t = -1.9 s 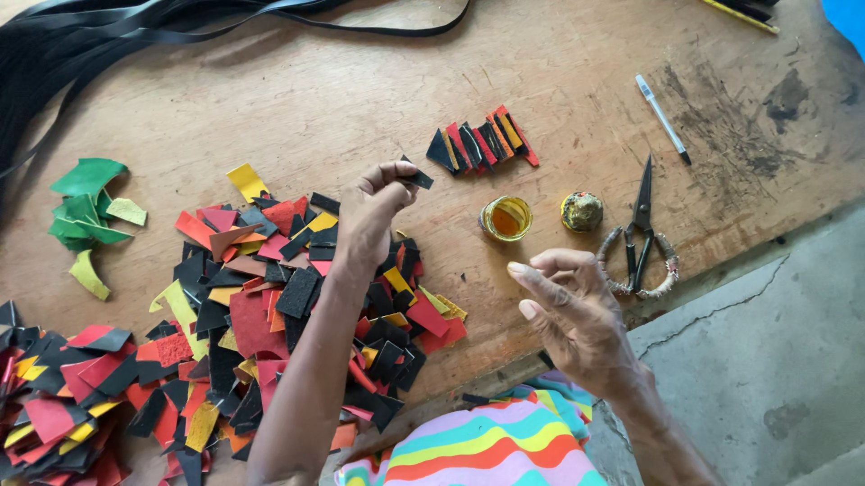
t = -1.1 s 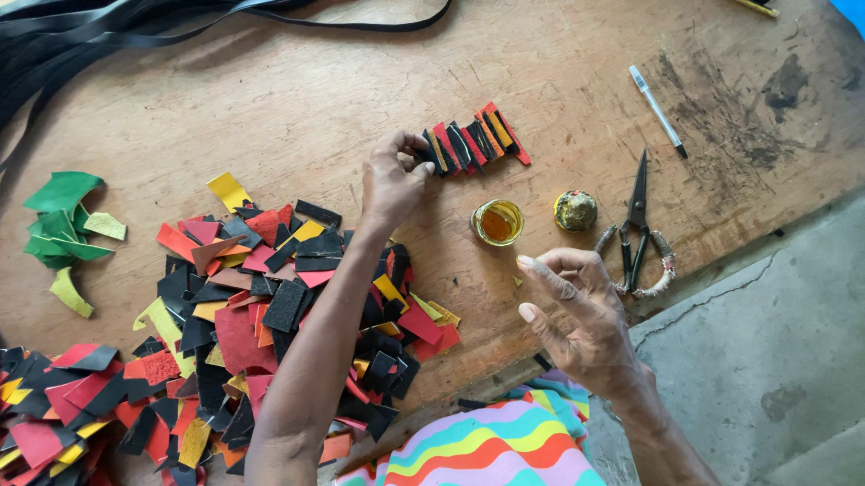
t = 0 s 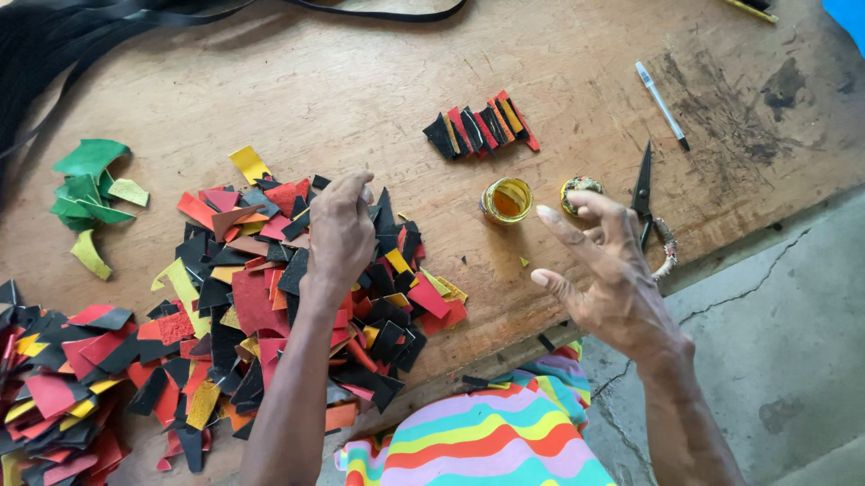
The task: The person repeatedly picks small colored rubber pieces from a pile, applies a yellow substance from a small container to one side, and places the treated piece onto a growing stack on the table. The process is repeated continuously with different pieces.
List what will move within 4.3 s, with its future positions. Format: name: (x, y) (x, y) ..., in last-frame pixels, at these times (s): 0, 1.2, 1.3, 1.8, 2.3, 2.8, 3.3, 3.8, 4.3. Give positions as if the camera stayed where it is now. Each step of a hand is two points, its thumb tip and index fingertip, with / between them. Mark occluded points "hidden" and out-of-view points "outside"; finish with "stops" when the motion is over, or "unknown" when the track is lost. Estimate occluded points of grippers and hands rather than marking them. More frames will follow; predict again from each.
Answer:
tapered black rubber piece: hidden (403, 219) (419, 222) (457, 244) (459, 249) (456, 247) (454, 238) (443, 239) (461, 265)
left hand: (357, 190)/(370, 169) (400, 224)/(398, 204) (412, 229)/(410, 206) (443, 260)/(448, 221) (446, 265)/(451, 225) (444, 262)/(449, 222) (442, 255)/(446, 214) (434, 245)/(430, 225) (459, 269)/(448, 226)
right hand: (533, 282)/(536, 217) (530, 253)/(525, 217) (535, 247)/(533, 218) (482, 318)/(485, 214) (478, 321)/(477, 218) (479, 318)/(484, 222) (474, 336)/(464, 262) (480, 285)/(522, 202) (557, 213)/(634, 146)

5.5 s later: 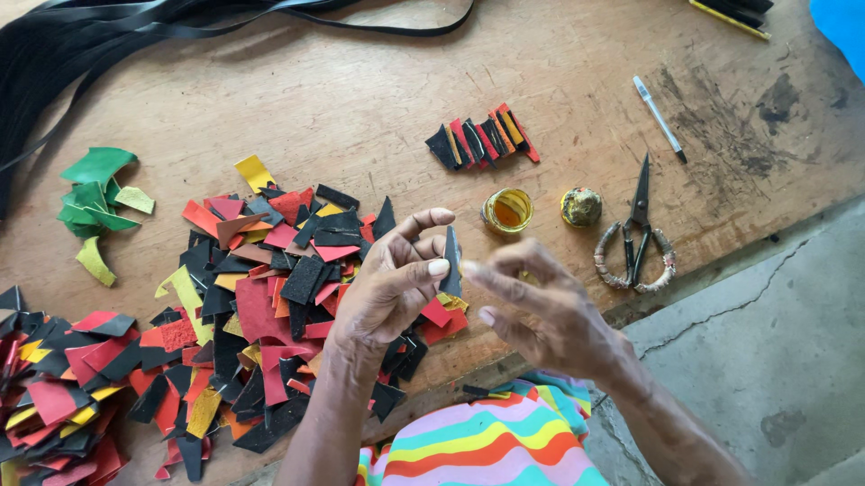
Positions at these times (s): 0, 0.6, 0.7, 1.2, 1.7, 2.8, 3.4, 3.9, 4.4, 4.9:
tapered black rubber piece: (451, 262) (446, 259) (445, 253) (453, 272) (424, 172) (447, 141) (436, 144) stops
triangular black rubber piece: (384, 217) (384, 217) (384, 217) (384, 217) (384, 217) (384, 217) (384, 217) (387, 200) (433, 232) (454, 253)
left hand: (442, 267)/(448, 214) (437, 264)/(444, 210) (437, 259)/(444, 208) (444, 274)/(452, 219) (422, 183)/(418, 173) (431, 147)/(446, 149) (386, 226)/(376, 215) (386, 214)/(375, 209) (422, 251)/(421, 233) (439, 273)/(443, 242)
right hand: (477, 320)/(464, 266) (472, 320)/(469, 255) (470, 328)/(454, 277) (477, 276)/(465, 226) (509, 305)/(494, 273) (548, 283)/(550, 237) (520, 267)/(518, 216) (516, 243)/(512, 211) (551, 261)/(585, 197) (478, 330)/(473, 229)

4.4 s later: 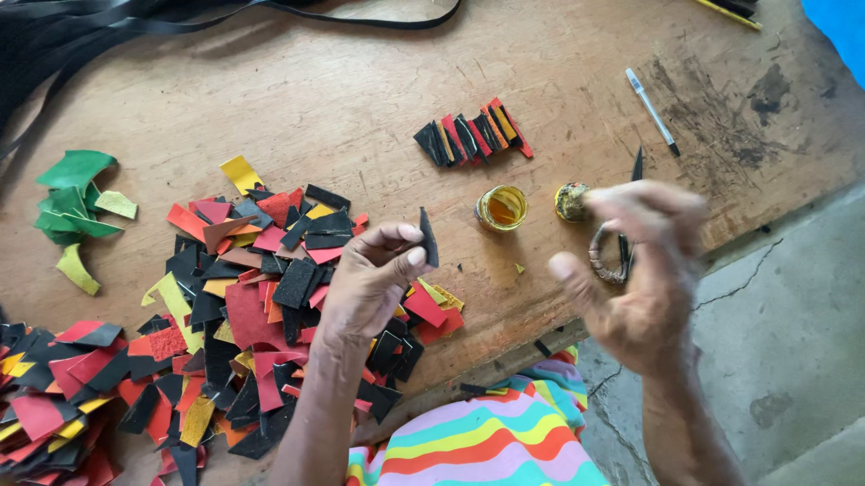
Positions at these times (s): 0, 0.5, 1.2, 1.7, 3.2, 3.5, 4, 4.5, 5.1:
triangular black rubber piece: (428, 238) (451, 260) (451, 252) (454, 255) (432, 236) (430, 233) (418, 207) (427, 150) (429, 146)
left hand: (416, 254)/(415, 235) (434, 277)/(437, 245) (435, 267)/(439, 237) (453, 265)/(444, 237) (422, 238)/(416, 214) (422, 237)/(416, 212) (421, 218)/(408, 208) (426, 165)/(431, 152) (418, 154)/(430, 154)
right hand: (549, 264)/(583, 200) (476, 335)/(469, 233) (463, 340)/(454, 254) (466, 259)/(501, 191) (474, 290)/(456, 265) (470, 309)/(443, 290) (513, 215)/(502, 181) (564, 252)/(568, 215) (568, 256)/(572, 219)

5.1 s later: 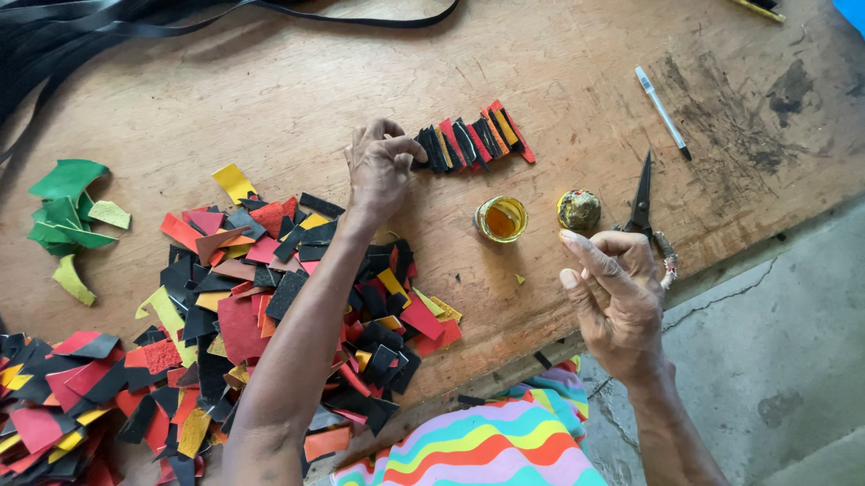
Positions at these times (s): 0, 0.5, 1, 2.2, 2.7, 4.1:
rectangular black rubber strip: (322, 205) (330, 207) (325, 202) (384, 258) (227, 275) (425, 289)
left hand: (412, 158)/(424, 160) (321, 216)/(333, 196) (317, 222)/(307, 220) (374, 270)/(373, 241) (217, 292)/(197, 265) (408, 310)/(413, 267)
right hand: (564, 275)/(567, 238) (533, 292)/(536, 236) (502, 263)/(499, 215) (498, 296)/(504, 235) (584, 250)/(620, 195) (445, 365)/(433, 286)

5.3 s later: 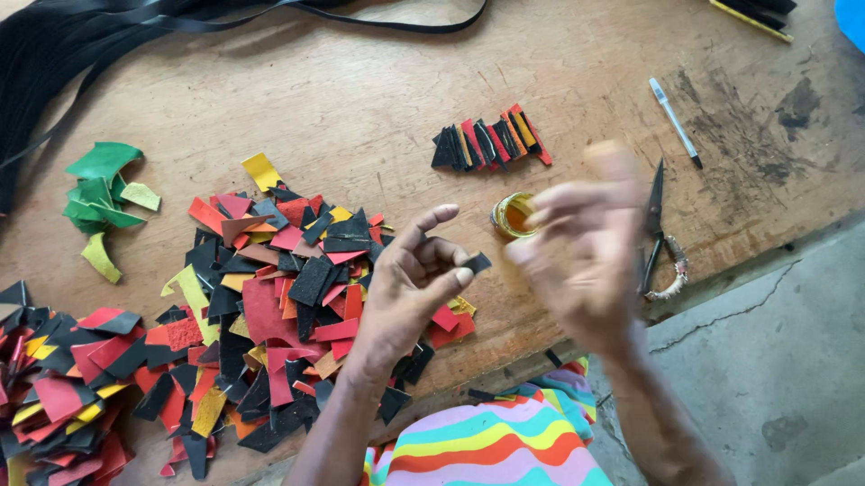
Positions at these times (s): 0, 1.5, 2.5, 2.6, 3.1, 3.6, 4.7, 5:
rectangular black rubber strip: (476, 263) (456, 255) (450, 252) (454, 257) (445, 254) (441, 245) (428, 190) (447, 155)
left hand: (467, 277)/(451, 215) (445, 251)/(451, 214) (442, 250)/(449, 222) (446, 252)/(456, 223) (437, 250)/(443, 218) (432, 243)/(437, 213) (429, 195)/(426, 185) (433, 160)/(446, 154)
right hand: (526, 246)/(597, 163) (495, 281)/(470, 261) (526, 248)/(509, 219) (496, 288)/(474, 236) (481, 304)/(462, 256) (483, 331)/(447, 312) (515, 317)/(494, 289) (536, 289)/(519, 257)

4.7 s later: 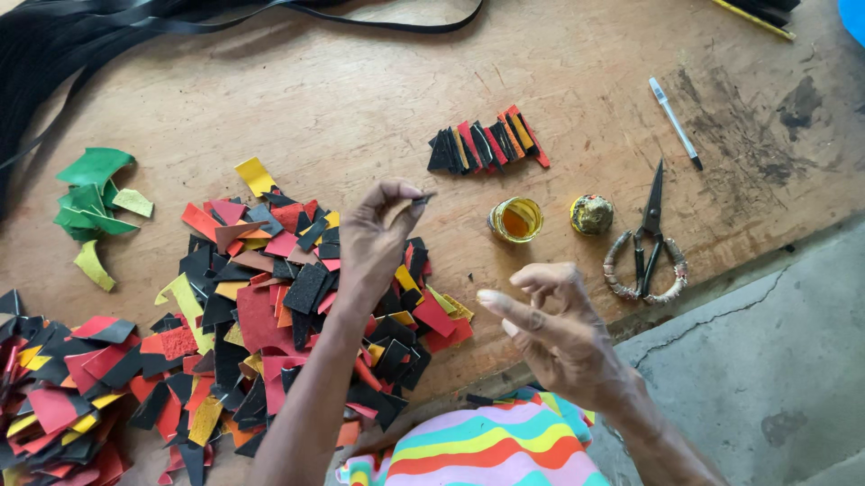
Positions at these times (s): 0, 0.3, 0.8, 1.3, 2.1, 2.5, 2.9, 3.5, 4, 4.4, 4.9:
rectangular black rubber strip: (422, 198) (441, 163) (445, 137) (443, 140) (434, 151) stops
wide black rubber piece: hidden hidden hidden hidden hidden hidden (319, 235) (419, 246) (450, 263) (450, 260) (446, 248)
left hand: (423, 202)/(420, 192) (428, 166)/(441, 160) (442, 157)/(449, 148) (430, 168)/(445, 151) (341, 209)/(322, 233) (326, 234)/(335, 226) (316, 239)/(306, 246) (406, 255)/(405, 228) (436, 279)/(441, 240) (435, 275)/(440, 236) (433, 266)/(432, 225)
right hand: (510, 327)/(488, 300) (531, 298)/(514, 268) (537, 292)/(527, 256) (531, 299)/(520, 264) (530, 281)/(530, 228) (521, 264)/(514, 218) (514, 254)/(514, 224) (573, 253)/(606, 203) (478, 341)/(477, 247) (480, 341)/(467, 264) (471, 337)/(454, 285)

